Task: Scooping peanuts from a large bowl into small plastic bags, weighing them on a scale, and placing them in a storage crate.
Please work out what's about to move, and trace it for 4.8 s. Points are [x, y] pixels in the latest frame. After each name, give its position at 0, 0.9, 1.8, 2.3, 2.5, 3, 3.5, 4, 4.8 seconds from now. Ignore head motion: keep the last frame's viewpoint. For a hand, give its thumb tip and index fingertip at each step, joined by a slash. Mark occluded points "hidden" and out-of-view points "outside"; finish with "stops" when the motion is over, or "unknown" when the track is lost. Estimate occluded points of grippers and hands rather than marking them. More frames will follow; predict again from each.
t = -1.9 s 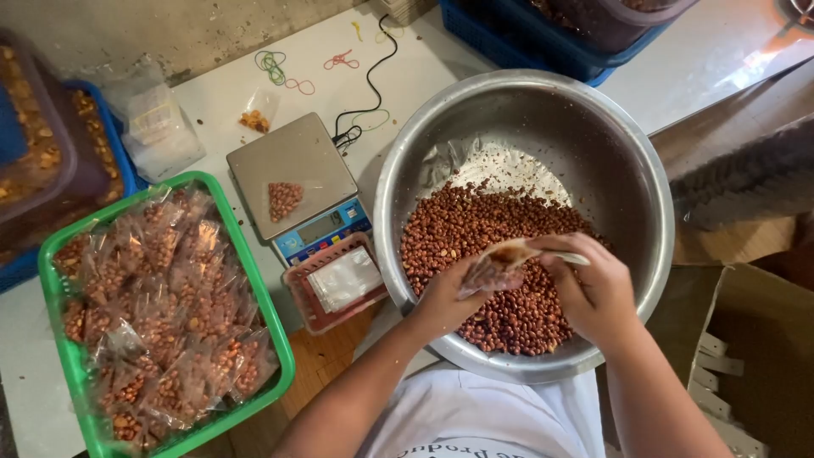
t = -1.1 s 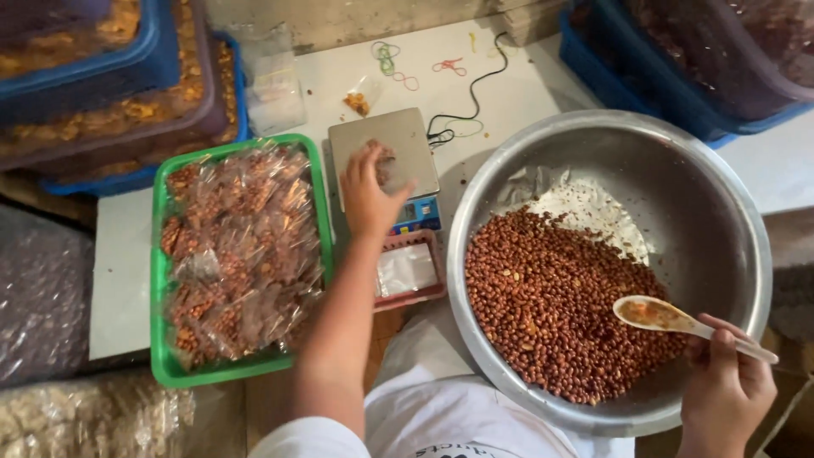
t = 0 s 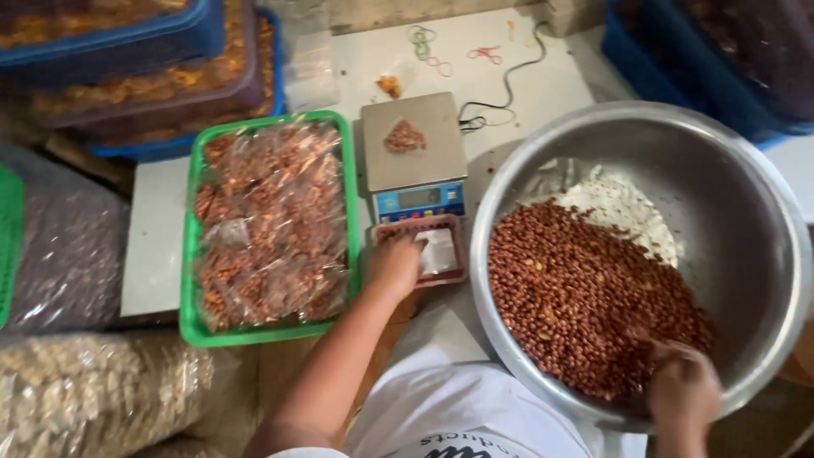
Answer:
white plastic spoon: [655, 343] [649, 310] [700, 308] [719, 327] [725, 335] [727, 341] [712, 346] [707, 346] [733, 336]
small clear bag of peanuts: [404, 136] [404, 136] [404, 136] [430, 137] [498, 191] [557, 299] [477, 180] [403, 134] [403, 134]
small clear bag of peanuts: [430, 251] [528, 274] [516, 254] [419, 155] [411, 165] [411, 165] [411, 165] [415, 173] [244, 175]
left hand: [419, 260]/[424, 244] [533, 264]/[546, 273] [514, 253]/[532, 254] [442, 139]/[438, 119] [488, 172]/[480, 163] [555, 288]/[577, 266] [490, 163]/[495, 168] [427, 174]/[417, 172] [251, 163]/[250, 158]
right hand: [673, 361]/[667, 356] [685, 305]/[665, 304] [736, 320]/[726, 308] [757, 339]/[743, 326] [767, 344]/[748, 333] [768, 353]/[750, 342] [750, 351]/[733, 342] [742, 351]/[728, 341] unknown

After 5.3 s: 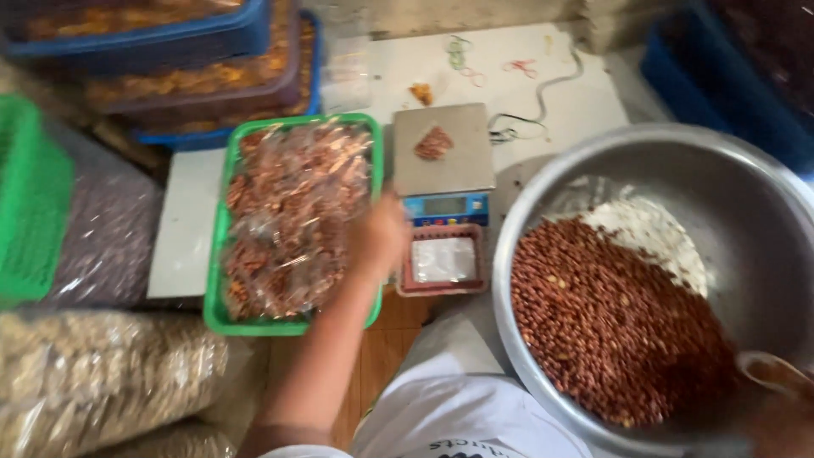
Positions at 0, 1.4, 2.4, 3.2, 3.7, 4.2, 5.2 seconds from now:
white plastic spoon: [778, 375] [669, 329] [664, 330] [758, 357] [759, 366] [760, 373] [676, 339]
small clear bag of peanuts: [434, 144] [434, 144] [434, 144] [438, 144] [281, 174] hidden hidden
small clear bag of peanuts: hidden [484, 254] [596, 324] [423, 183] [427, 172] stops
left hand: [405, 225]/[397, 197] [476, 226]/[481, 263] [599, 355]/[616, 324] [458, 186]/[449, 154] [293, 171]/[296, 168] [378, 206]/[367, 201] [485, 226]/[503, 219]
right hand: [774, 371]/[773, 363] [705, 329]/[687, 323] [690, 353]/[664, 328] [798, 373]/[789, 362] unknown

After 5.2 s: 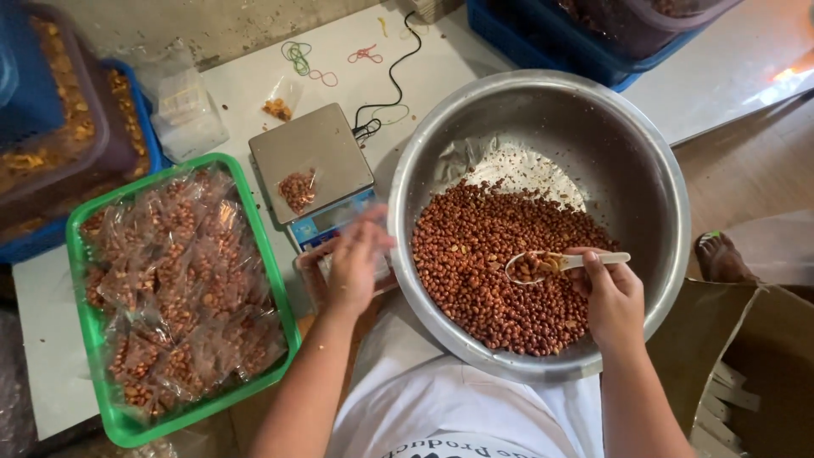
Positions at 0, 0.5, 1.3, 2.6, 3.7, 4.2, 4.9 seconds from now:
white plastic spoon: [563, 263] [576, 232] [623, 258] [644, 245] [552, 262] [560, 250] [575, 244]
small clear bag of peanuts: [369, 235] [488, 271] [378, 173] [299, 161] stops
small clear bag of peanuts: hidden hidden hidden hidden [424, 268] [479, 270] [427, 252]
left hand: [365, 225]/[381, 211] [493, 283]/[489, 280] [376, 160]/[389, 164] [269, 266]/[225, 243] [418, 237]/[438, 257] [490, 280]/[490, 279] [424, 249]/[442, 251]
right hand: [589, 252]/[574, 251] [605, 223]/[584, 223] [652, 266]/[643, 253] [655, 257]/[635, 258] [575, 250]/[562, 250] [586, 242]/[572, 243] [601, 254]/[588, 240]

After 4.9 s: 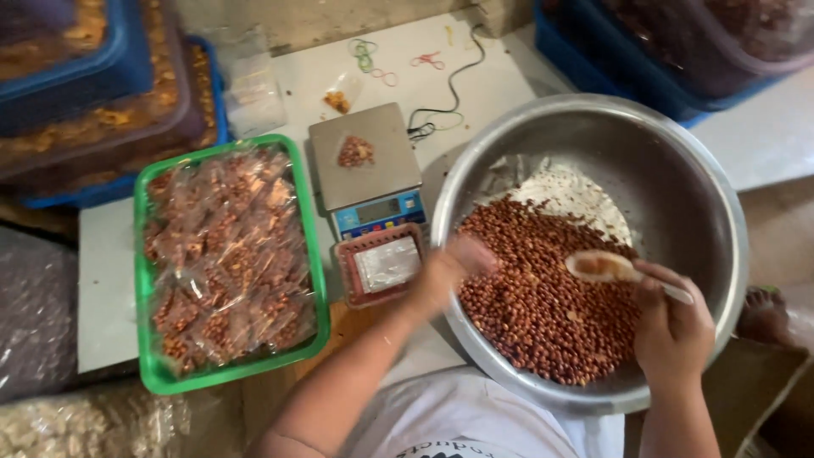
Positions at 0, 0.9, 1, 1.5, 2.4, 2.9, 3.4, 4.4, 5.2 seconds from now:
white plastic spoon: [626, 274] [642, 293] [643, 292] [648, 287] hidden hidden [609, 315] [602, 278] [603, 272]
small clear bag of peanuts: [355, 151] [481, 213] [524, 280] [544, 302] hidden hidden hidden hidden hidden
small clear bag of peanuts: [471, 257] [372, 174] [372, 174] [372, 174] [354, 180] [198, 268] hidden hidden hidden
small clear bag of peanuts: hidden hidden hidden hidden hidden hidden [391, 258] [485, 262] [539, 292]
left hand: [467, 254]/[485, 259] [467, 205]/[469, 196] [525, 265]/[543, 269] [538, 335]/[551, 274] [344, 172]/[341, 168] [242, 260]/[199, 247] [388, 277]/[401, 260] [473, 258]/[495, 243] [540, 320]/[540, 299]
right hand: [652, 287]/[640, 271] [673, 296]/[656, 288] [676, 292]/[657, 284] [681, 292]/[667, 281] unknown

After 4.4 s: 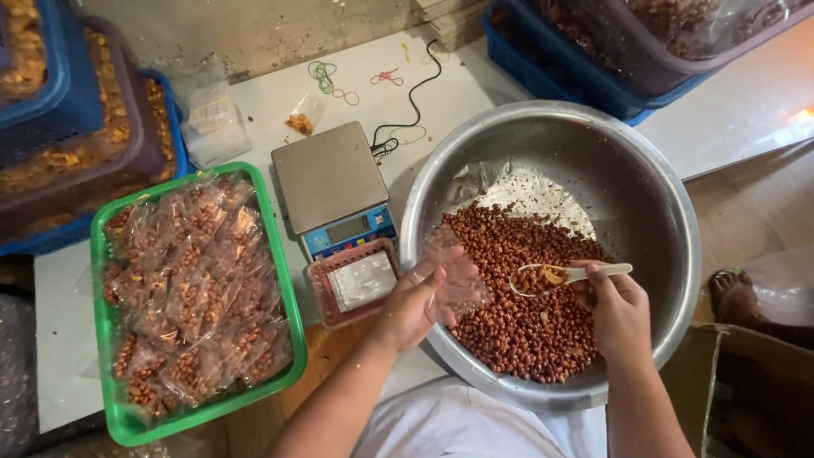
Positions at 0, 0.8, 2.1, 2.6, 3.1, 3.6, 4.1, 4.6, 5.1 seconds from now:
white plastic spoon: [567, 275] [566, 270] [561, 285] [560, 276] [561, 278] [563, 280] [590, 253] [567, 273] [604, 310]
small clear bag of peanuts: [452, 271] [508, 295] [325, 191] [325, 191] [325, 191] [325, 191] [325, 191] [325, 191] [322, 168]
small clear bag of peanuts: hidden hidden [360, 273] [432, 274] [463, 277] [465, 276] [493, 291] [512, 280] [320, 178]
left hand: [441, 268]/[462, 250] [513, 322]/[512, 301] [357, 292]/[363, 265] [424, 257]/[438, 280] [466, 260]/[481, 266] [473, 271]/[474, 275] [507, 297]/[504, 286] [516, 305]/[530, 269] [333, 151]/[339, 159]
right hand: [591, 263]/[579, 265] [595, 275]/[576, 275] [585, 281]/[570, 278] [585, 267]/[573, 267] [585, 269]/[574, 267] [587, 276]/[570, 273] [617, 247]/[600, 246] [598, 301]/[571, 281] [626, 316]/[618, 307]

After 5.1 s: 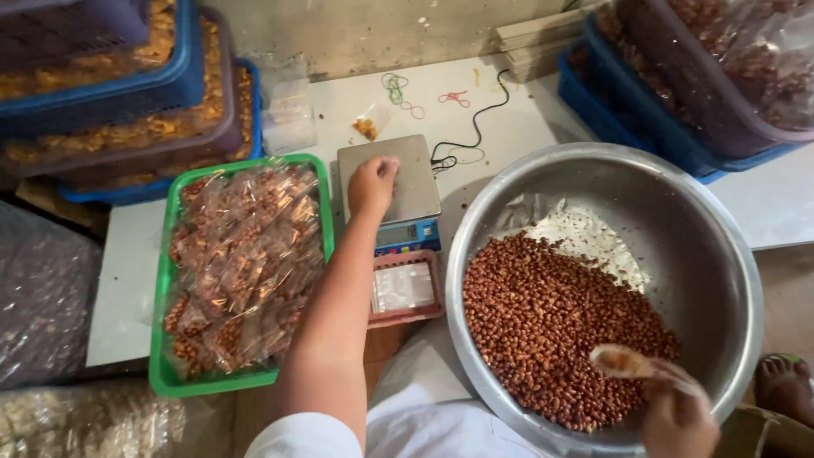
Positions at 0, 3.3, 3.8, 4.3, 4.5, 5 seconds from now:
white plastic spoon: [642, 369] hidden hidden [601, 346] [603, 337] [637, 312]
small clear plastic bag: hidden hidden [409, 285] [447, 269] [468, 279] [536, 324]
left hand: [394, 161]/[397, 170] [403, 278]/[401, 263] [405, 278]/[411, 274] [424, 245]/[443, 235] [457, 269]/[469, 241] [551, 344]/[549, 330]

